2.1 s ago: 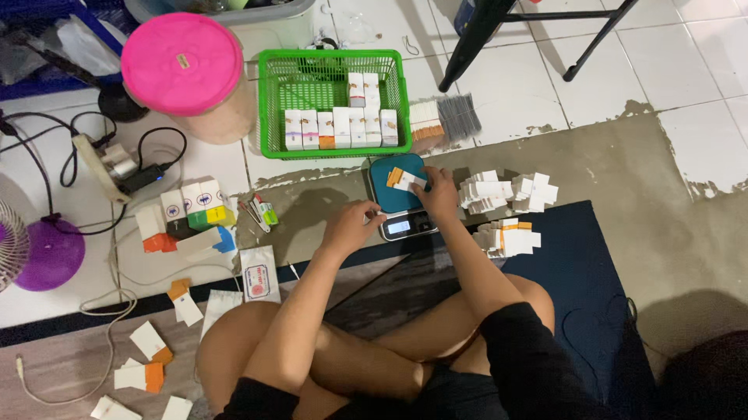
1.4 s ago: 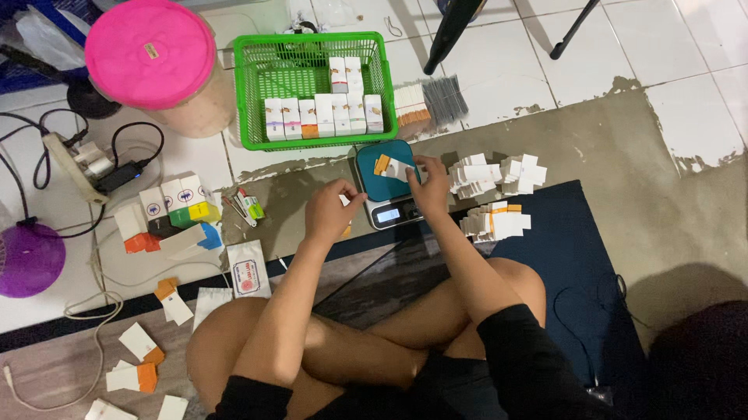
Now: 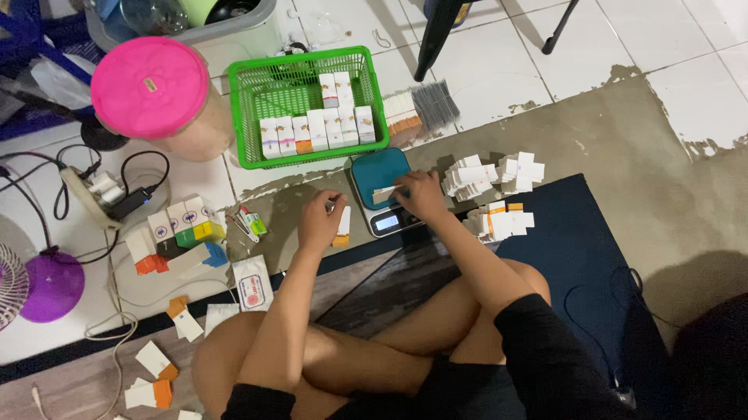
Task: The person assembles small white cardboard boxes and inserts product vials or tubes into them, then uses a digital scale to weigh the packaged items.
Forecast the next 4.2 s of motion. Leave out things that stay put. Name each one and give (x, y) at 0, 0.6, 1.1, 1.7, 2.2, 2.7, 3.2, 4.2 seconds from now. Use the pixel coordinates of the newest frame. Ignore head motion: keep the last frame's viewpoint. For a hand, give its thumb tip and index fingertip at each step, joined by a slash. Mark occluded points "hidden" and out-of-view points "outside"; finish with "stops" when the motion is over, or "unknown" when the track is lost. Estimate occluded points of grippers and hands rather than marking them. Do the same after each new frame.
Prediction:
bunch of white and orange cards: (388, 192) (384, 191) (383, 192) (375, 190) (385, 218) (402, 263) (425, 296) (541, 227)
left hand: (345, 196)/(341, 198) (346, 197)/(342, 198) (349, 203)/(346, 202) (350, 208)/(346, 202) (370, 222)/(374, 218) (387, 252)/(396, 270) (415, 286)/(415, 280) (359, 234)/(356, 224)
right hand: (396, 192)/(394, 184) (394, 194)/(391, 188) (388, 195)/(385, 188) (384, 194)/(381, 190) (393, 219)/(392, 216) (416, 258)/(419, 261) (434, 304)/(436, 276) (545, 239)/(547, 236)

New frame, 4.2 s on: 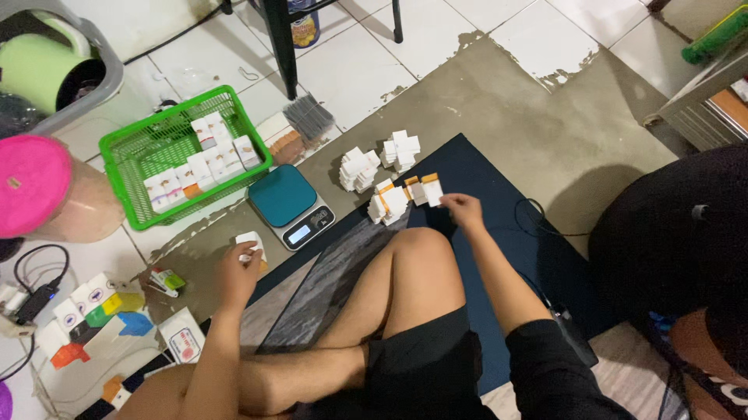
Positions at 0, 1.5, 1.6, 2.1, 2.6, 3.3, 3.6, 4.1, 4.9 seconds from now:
bunch of white and orange cards: (432, 190) (415, 189) stops
bunch of white and orange cards: hidden (248, 250) (248, 250) (245, 250) (245, 249) (280, 241) (296, 211) (281, 204) (281, 204)
left hand: (261, 252)/(258, 244) (243, 256)/(241, 259) (245, 256)/(241, 259) (244, 260)/(239, 259) (240, 258)/(237, 257) (270, 246)/(268, 234) (244, 239)/(236, 239) (249, 248)/(238, 255) (245, 249)/(238, 256)
right hand: (440, 199)/(442, 196) (428, 200)/(424, 197) (418, 207)/(412, 204) (365, 226)/(358, 225) (359, 231)/(353, 228) (293, 244)/(292, 229) (297, 210)/(309, 216) (304, 189)/(313, 189) (321, 204)/(317, 207)

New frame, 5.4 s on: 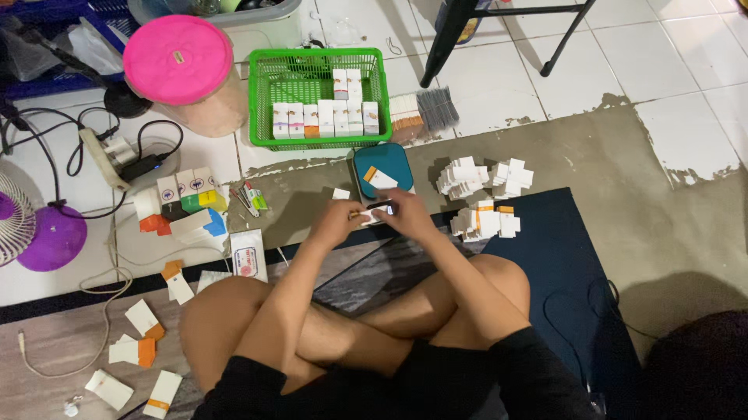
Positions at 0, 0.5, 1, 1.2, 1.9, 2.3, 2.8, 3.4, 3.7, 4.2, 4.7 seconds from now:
white and orange card: hidden hidden hidden hidden hidden hidden hidden hidden (337, 205) (346, 205) (354, 190)
left hand: (365, 213)/(365, 212) (342, 201)/(328, 197) (338, 206)/(328, 206) (337, 204)/(326, 206) (327, 202)/(322, 205) (325, 202)/(325, 214) (325, 200)/(321, 203) (330, 202)/(325, 202) (328, 209)/(325, 204) (340, 202)/(341, 199) (352, 196)/(349, 193)
right hand: (375, 210)/(374, 193) (386, 175)/(389, 172) (413, 169)/(414, 166) (418, 181)/(417, 177) (418, 206)/(418, 201) (412, 211)/(411, 208) (405, 214)/(404, 209) (335, 194)/(333, 186) (373, 170)/(376, 165) (357, 181)/(360, 174) (361, 188)/(366, 187)

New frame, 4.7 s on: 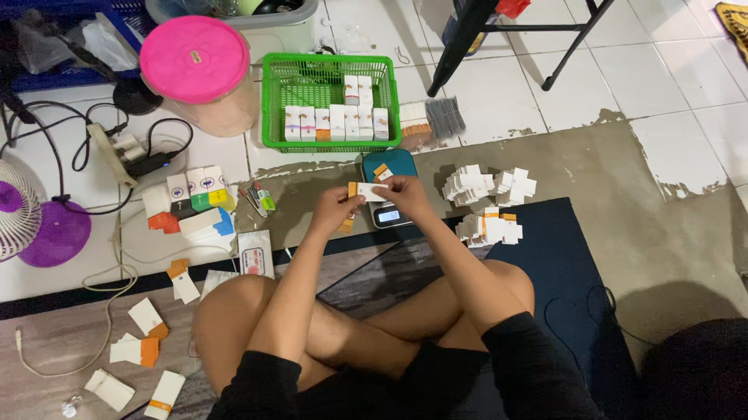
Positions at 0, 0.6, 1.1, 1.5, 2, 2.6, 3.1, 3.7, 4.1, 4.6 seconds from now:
white and orange card: (368, 191) (362, 192) (358, 184) (368, 189) (374, 194) (384, 184) (387, 185) stops
left hand: (364, 197)/(361, 194) (361, 192)/(355, 205) (353, 184)/(351, 198) (364, 186)/(360, 197) (364, 193)/(362, 203) (357, 190)/(357, 189) (340, 191)/(336, 193) (349, 211)/(338, 212) (346, 211)/(335, 211) (344, 206)/(337, 211)
right hand: (373, 189)/(378, 189) (395, 179)/(396, 180) (395, 179)/(405, 172) (380, 179)/(378, 176) (378, 195)/(383, 193) (393, 182)/(395, 183) (400, 182)/(409, 174) (424, 193)/(424, 189) (430, 199)/(426, 194) (428, 199)/(425, 194)

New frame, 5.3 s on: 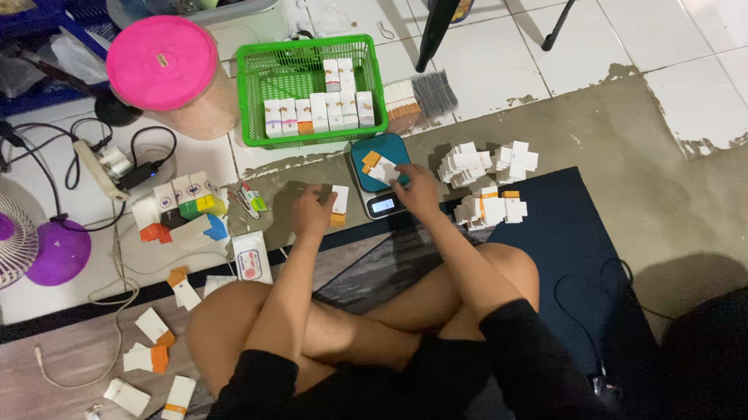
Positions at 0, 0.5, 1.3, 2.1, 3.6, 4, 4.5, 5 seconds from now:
bunch of white and orange cards: (380, 168) (372, 188) (373, 246) (376, 249) (373, 223) (372, 223) (384, 221) (538, 193)
left hand: (335, 195)/(319, 191) (341, 184)/(328, 172) (370, 250)/(367, 246) (368, 252)/(365, 249) (371, 229)/(350, 214) (369, 222)/(362, 217) (377, 221)/(376, 215) (340, 195)/(338, 193)
right hand: (392, 179)/(397, 169) (375, 196)/(372, 185) (387, 250)/(385, 243) (386, 253)/(382, 246) (390, 227)/(386, 222) (378, 231)/(384, 208) (401, 221)/(401, 217) (548, 193)/(550, 192)

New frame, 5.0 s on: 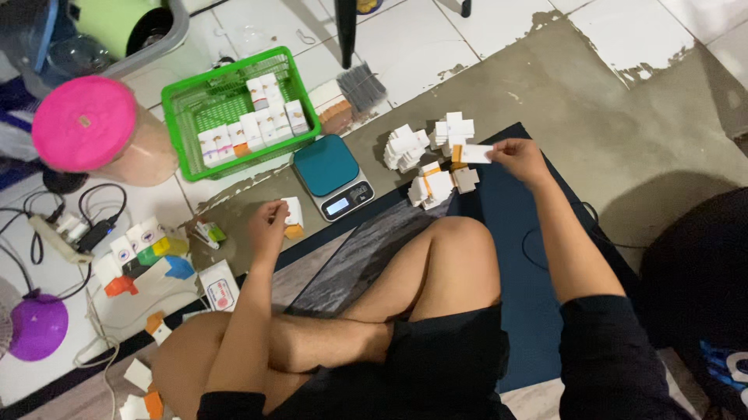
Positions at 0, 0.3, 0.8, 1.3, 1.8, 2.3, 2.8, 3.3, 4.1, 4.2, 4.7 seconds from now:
bunch of white and orange cards: (472, 154) (469, 175) (467, 174) (465, 174) stops
bunch of white and orange cards: (292, 215) (292, 215) (292, 215) (292, 215) (292, 215) (292, 215) (292, 215) (287, 213) (285, 189) (298, 192) (326, 210)
left hand: (285, 204)/(284, 203) (281, 213)/(282, 216) (271, 213)/(270, 213) (272, 214)/(268, 215) (280, 216)/(274, 221) (290, 218)/(282, 222) (287, 217)/(281, 219) (286, 222)/(282, 226) (280, 197)/(276, 197) (289, 199)/(286, 196) (316, 210)/(316, 207)
right hand: (486, 152)/(488, 151) (480, 172)/(481, 167) (479, 168)/(480, 165) (477, 170)/(475, 167) (483, 172)/(483, 166) (493, 181)/(491, 173) (442, 202)/(437, 196) (444, 210)/(437, 207) (396, 221)/(393, 215) (366, 222)/(362, 214) (331, 214)/(331, 204)

